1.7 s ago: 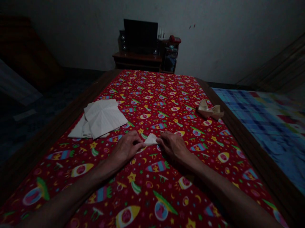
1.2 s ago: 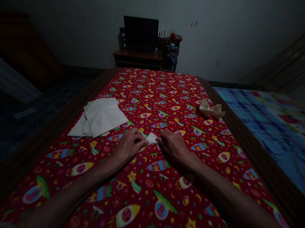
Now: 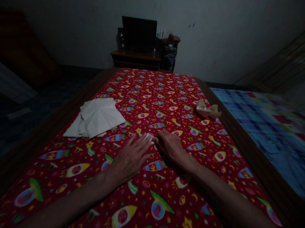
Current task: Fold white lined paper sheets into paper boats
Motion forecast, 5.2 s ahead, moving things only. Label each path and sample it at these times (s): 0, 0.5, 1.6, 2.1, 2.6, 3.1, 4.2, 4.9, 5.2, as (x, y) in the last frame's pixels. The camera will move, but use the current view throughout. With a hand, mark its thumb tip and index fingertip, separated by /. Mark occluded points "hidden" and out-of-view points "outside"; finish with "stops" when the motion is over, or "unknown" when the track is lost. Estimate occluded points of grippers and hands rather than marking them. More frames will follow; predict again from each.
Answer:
left hand: (148, 156)/(153, 142) (149, 158)/(153, 145) (138, 144)/(141, 144) (142, 139)/(146, 133) (139, 136)/(144, 132) (145, 143)/(147, 131) (142, 142)/(150, 135) (142, 150)/(151, 141) (138, 155)/(154, 145)
right hand: (155, 138)/(158, 141) (155, 145)/(149, 140) (160, 154)/(154, 145) (151, 147)/(147, 144) (153, 143)/(148, 139) (151, 145)/(148, 145) (155, 142)/(153, 138) (155, 154)/(152, 143) (157, 156)/(151, 145)

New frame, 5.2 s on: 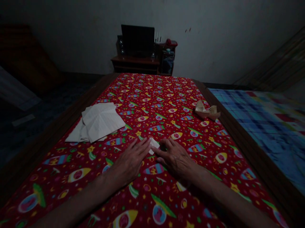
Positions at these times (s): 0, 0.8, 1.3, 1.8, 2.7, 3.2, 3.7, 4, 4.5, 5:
white paper boat: (152, 145) (151, 145) (150, 144) (151, 145) (154, 146) (155, 147) (155, 148) stops
left hand: (138, 159)/(154, 148) (137, 163)/(153, 153) (150, 169)/(159, 153) (147, 156)/(155, 150) (155, 140)/(155, 140) (153, 142)/(154, 144) (154, 142)/(156, 143) (153, 143)/(154, 146) (154, 141)/(155, 141) (155, 143)/(156, 143)
right hand: (158, 159)/(151, 148) (156, 151)/(152, 144) (160, 151)/(155, 147) (158, 147)/(156, 144) (159, 141)/(158, 144) (159, 145)/(157, 147) (160, 145)/(160, 148) (158, 147)/(159, 150) (163, 143)/(162, 145) (161, 146)/(162, 149)

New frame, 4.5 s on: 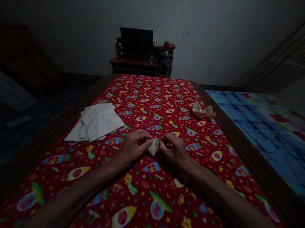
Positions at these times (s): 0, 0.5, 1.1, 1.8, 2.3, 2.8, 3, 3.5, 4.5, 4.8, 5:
left hand: (153, 139)/(154, 139) (154, 142)/(154, 141) (148, 138)/(149, 140) (141, 141)/(143, 142) (144, 143)/(146, 144) (138, 140)/(141, 140) (140, 141)/(144, 141) (143, 144)/(145, 146) (150, 150)/(150, 137) (149, 149)/(150, 139) (150, 149)/(151, 139)
right hand: (161, 142)/(160, 144) (159, 145)/(160, 147) (162, 141)/(161, 143) (163, 151)/(158, 143) (157, 148)/(154, 140) (163, 147)/(164, 147) (163, 147)/(163, 147) (166, 145)/(167, 147) (160, 147)/(164, 151) (156, 152)/(156, 146) (156, 151)/(155, 149)

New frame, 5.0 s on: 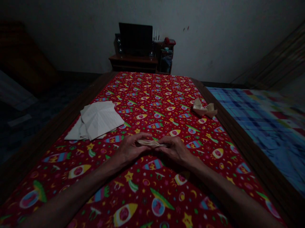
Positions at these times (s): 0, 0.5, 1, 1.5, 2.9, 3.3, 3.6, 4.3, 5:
left hand: (150, 147)/(152, 137) (148, 138)/(149, 139) (147, 145)/(147, 150) (154, 147)/(154, 145) (149, 144)/(151, 132) (148, 143)/(151, 129) (148, 149)/(158, 143) (136, 159)/(153, 150) (136, 150)/(145, 142)
right hand: (157, 149)/(155, 147) (161, 147)/(157, 148) (160, 149)/(157, 150) (156, 149)/(162, 154) (160, 145)/(163, 150) (159, 142)/(160, 144) (161, 141)/(161, 140) (159, 158)/(153, 153) (163, 147)/(157, 143)

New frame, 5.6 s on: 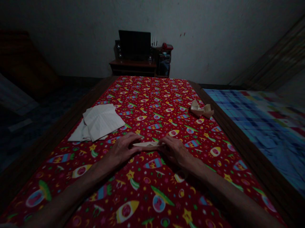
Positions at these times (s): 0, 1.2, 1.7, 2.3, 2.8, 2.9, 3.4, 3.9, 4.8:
white paper boat: (150, 146) (150, 147) (149, 147) (150, 139) (149, 142) (150, 142) (200, 122) (214, 122) (216, 124)
left hand: (141, 147)/(142, 139) (143, 148)/(147, 145) (143, 144)/(145, 140) (147, 144)/(147, 142) (147, 146)/(149, 150) (146, 146)/(150, 149) (148, 148)/(152, 146) (149, 150)/(153, 149) (143, 145)/(147, 143)
right hand: (160, 148)/(160, 147) (155, 151)/(156, 151) (155, 147)/(154, 149) (158, 141)/(154, 145) (155, 145)/(153, 153) (156, 145)/(155, 153) (203, 124)/(203, 130) (216, 123)/(218, 124) (176, 142)/(180, 150)

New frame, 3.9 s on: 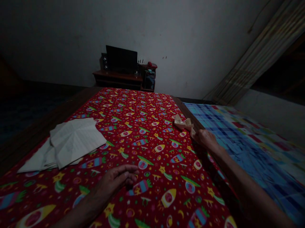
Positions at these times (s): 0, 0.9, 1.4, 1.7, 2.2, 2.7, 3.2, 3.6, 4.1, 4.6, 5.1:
creased white lined paper sheet: (77, 140) (77, 140) (77, 140) (77, 140) (77, 140) (77, 140) (67, 137) (69, 137) (83, 142) (98, 152) (100, 156)
left hand: (132, 173)/(138, 170) (126, 167)/(131, 163) (94, 152)/(95, 140) unknown
right hand: (196, 135)/(198, 137) (161, 159)/(166, 167) (152, 169)/(155, 173) (151, 169)/(155, 173) (152, 169)/(156, 173) (152, 170)/(156, 174) (152, 169)/(156, 174) (152, 169)/(156, 174) (152, 169)/(156, 174) (134, 160)/(131, 150) (131, 155)/(128, 149)

